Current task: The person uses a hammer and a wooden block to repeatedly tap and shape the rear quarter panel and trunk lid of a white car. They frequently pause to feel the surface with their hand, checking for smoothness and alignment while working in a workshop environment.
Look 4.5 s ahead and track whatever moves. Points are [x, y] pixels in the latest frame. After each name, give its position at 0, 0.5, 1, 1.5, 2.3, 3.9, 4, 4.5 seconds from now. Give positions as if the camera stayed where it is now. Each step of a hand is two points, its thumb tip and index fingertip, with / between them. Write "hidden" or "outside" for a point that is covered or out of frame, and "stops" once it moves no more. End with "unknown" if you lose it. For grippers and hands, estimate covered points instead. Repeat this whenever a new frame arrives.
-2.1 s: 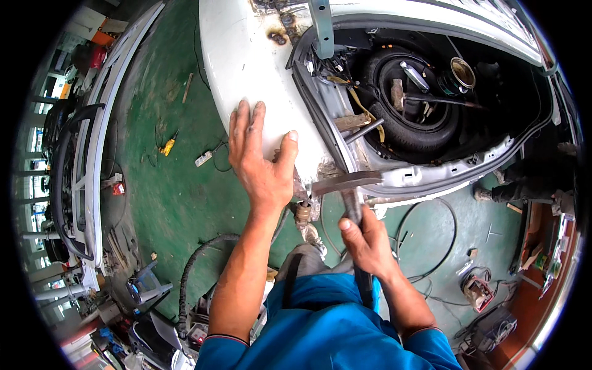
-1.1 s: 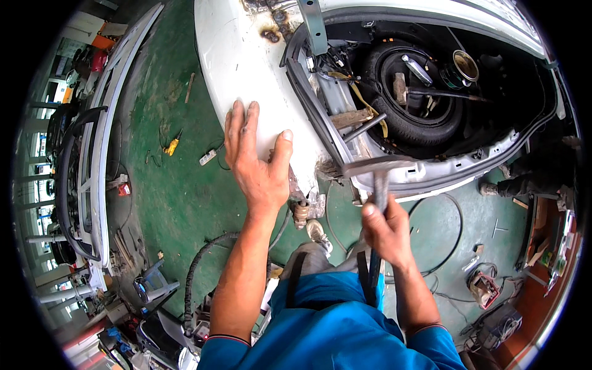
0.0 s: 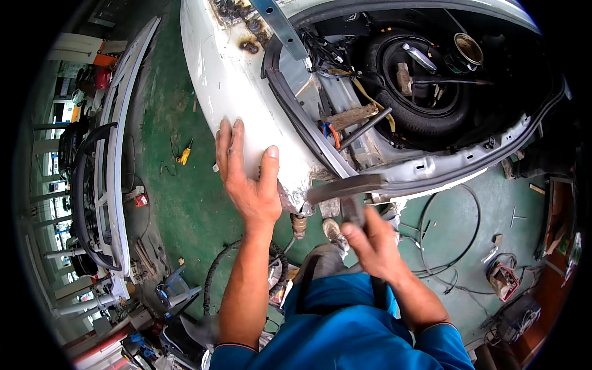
body hammer with dark handle: [353, 213] [387, 192] [341, 208] [344, 207] [375, 203] [350, 193] [342, 201] [352, 179]
left hand: [274, 149]/[240, 123] [274, 149]/[240, 122] [277, 149]/[242, 123] [273, 146]/[244, 122] [260, 145]/[245, 121] [257, 146]/[245, 123] [258, 146]/[245, 122] [310, 189]/[255, 158]
right hand: [343, 227]/[355, 225] [366, 201]/[366, 207] [329, 222]/[344, 218] [327, 225]/[345, 223] [353, 217]/[362, 221] [331, 214]/[344, 218] [331, 216]/[344, 220] [346, 203]/[358, 188]

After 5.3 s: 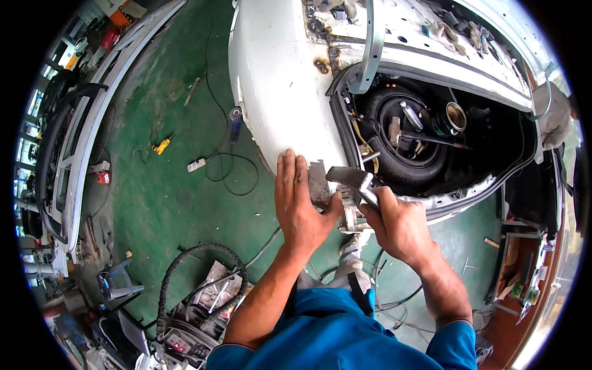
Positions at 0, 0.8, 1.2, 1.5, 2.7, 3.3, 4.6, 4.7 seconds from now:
body hammer with dark handle: [368, 194] [388, 229] [365, 233] [352, 225] [409, 230] [415, 222] [409, 308] [410, 306]
left hand: [333, 194]/[300, 157] [321, 165]/[298, 116] [326, 214]/[300, 167] [323, 215]/[300, 166] [329, 202]/[306, 171] [285, 25]/[280, 18] [434, 217]/[432, 198] [436, 225]/[434, 208]
right hand: [365, 210]/[375, 199] [380, 236]/[382, 243] [360, 241]/[360, 240] [347, 235]/[350, 228] [404, 236]/[408, 236] [407, 229]/[411, 228] [405, 300]/[405, 304] [407, 298]/[407, 302]

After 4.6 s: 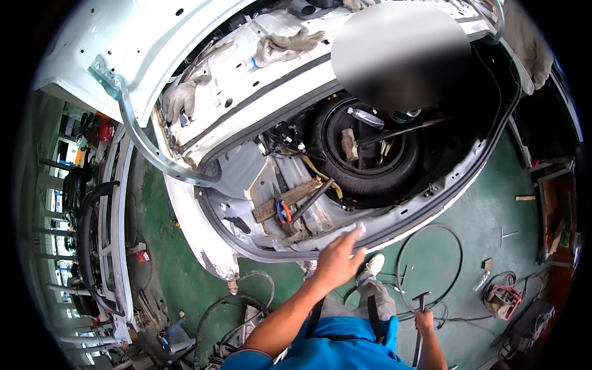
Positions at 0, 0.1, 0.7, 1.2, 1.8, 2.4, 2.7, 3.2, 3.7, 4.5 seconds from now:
body hammer with dark handle: [421, 319] [422, 317] [422, 282] [436, 281] [420, 299] [430, 288] [388, 303] [261, 320] [187, 290] [145, 209]
long wooden block: [288, 200] [288, 200] [288, 200] [288, 200] [288, 200] [307, 189] outside [168, 343] [164, 331] [151, 228]
left hand: [363, 250]/[358, 229] [373, 256]/[370, 235] [346, 293]/[339, 279] [335, 205]/[325, 192] [311, 188]/[308, 182] [335, 195]/[317, 181] [317, 356]/[283, 332] [183, 342]/[176, 345] [137, 354]/[138, 348] [118, 250]/[123, 248]
right hand: [415, 312]/[416, 315] [416, 310]/[418, 314] [416, 285]/[419, 287] [429, 285]/[433, 288] [411, 354]/[412, 359] [424, 294]/[427, 297] [426, 285]/[430, 287] [254, 329]/[260, 319] [188, 300]/[193, 294] [143, 203]/[143, 212]

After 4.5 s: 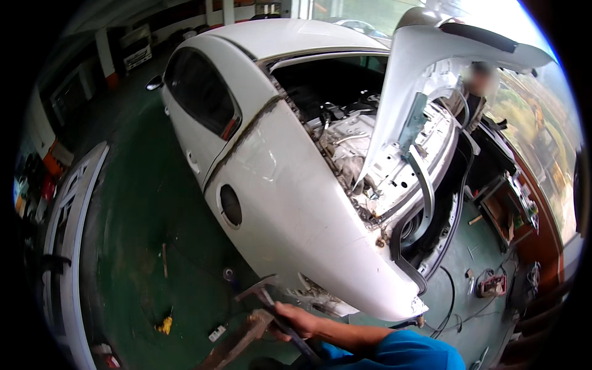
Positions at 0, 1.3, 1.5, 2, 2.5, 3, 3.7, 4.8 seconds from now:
body hammer with dark handle: [276, 313] [377, 282] [384, 278] [399, 287] [405, 292] [394, 292] [409, 263] [390, 274]
long wooden block: [231, 344] [296, 285] [313, 288] [307, 236] [311, 252] [282, 236] [296, 228] [294, 227]
left hand: outside [211, 279]/[237, 258] [256, 326]/[284, 293] [289, 278]/[295, 236] [310, 296]/[310, 247] [299, 284]/[312, 243] [265, 261]/[289, 236] [266, 262]/[291, 236]
right hand: [276, 304]/[259, 321] [395, 273]/[387, 250] [397, 260]/[386, 242] [391, 274]/[397, 255] [400, 279]/[404, 260] [392, 278]/[397, 262] [422, 265]/[411, 254] [386, 266]/[377, 272]

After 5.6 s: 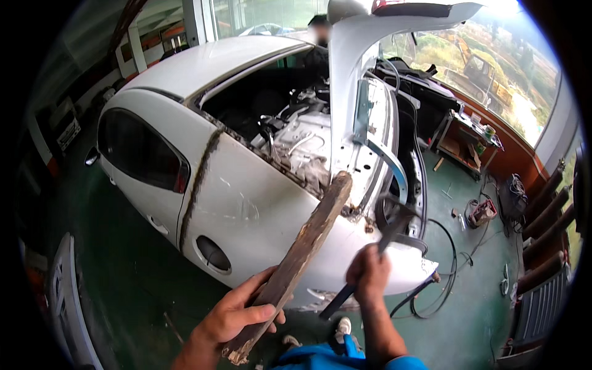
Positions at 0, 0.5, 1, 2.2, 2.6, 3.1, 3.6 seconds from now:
body hammer with dark handle: [379, 250] [397, 258] [462, 262] [402, 263] [418, 262] [402, 259] [406, 255]
long wooden block: [292, 266] [302, 267] [283, 257] [293, 272] [295, 269] [303, 283] [287, 259]
left hand: [271, 314]/[279, 279] [288, 309]/[292, 272] [262, 302]/[274, 264] [279, 308]/[287, 274] [275, 305]/[285, 275] [286, 319]/[294, 290] [265, 303]/[280, 266]
right hand: [370, 247]/[363, 260] [390, 254]/[384, 266] [481, 252]/[461, 248] [399, 259]/[393, 271] [413, 251]/[402, 259] [395, 254]/[388, 264] [400, 251]/[392, 261]

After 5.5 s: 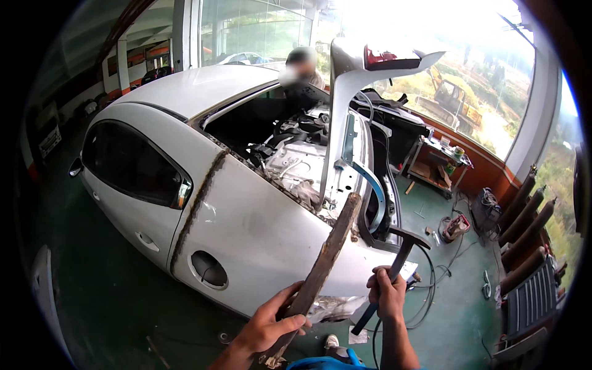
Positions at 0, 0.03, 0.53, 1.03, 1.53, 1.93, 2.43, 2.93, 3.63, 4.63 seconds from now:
body hammer with dark handle: [394, 271] [395, 273] [416, 257] [400, 249] [384, 249] [359, 249] [378, 236] [380, 193] [432, 206] [349, 205]
long wooden block: [316, 277] [316, 278] [304, 287] [296, 242] [292, 224] [292, 223] [296, 218] [283, 203] [291, 195] [283, 215]
left hand: [303, 318]/[302, 287] [304, 318]/[303, 287] [293, 326]/[294, 295] [287, 276]/[293, 244] [266, 268]/[263, 236] [263, 265]/[264, 237] [275, 258]/[284, 227] [254, 222]/[272, 206] [252, 215]/[274, 203] [252, 248]/[267, 229]
right hand: [381, 268]/[374, 270] [382, 270]/[375, 272] [414, 257]/[411, 247] [392, 255]/[380, 257] [368, 262]/[364, 260] [349, 267]/[345, 262] [371, 244]/[361, 244] [370, 201]/[361, 202] [434, 202]/[414, 201] [330, 214]/[330, 222]

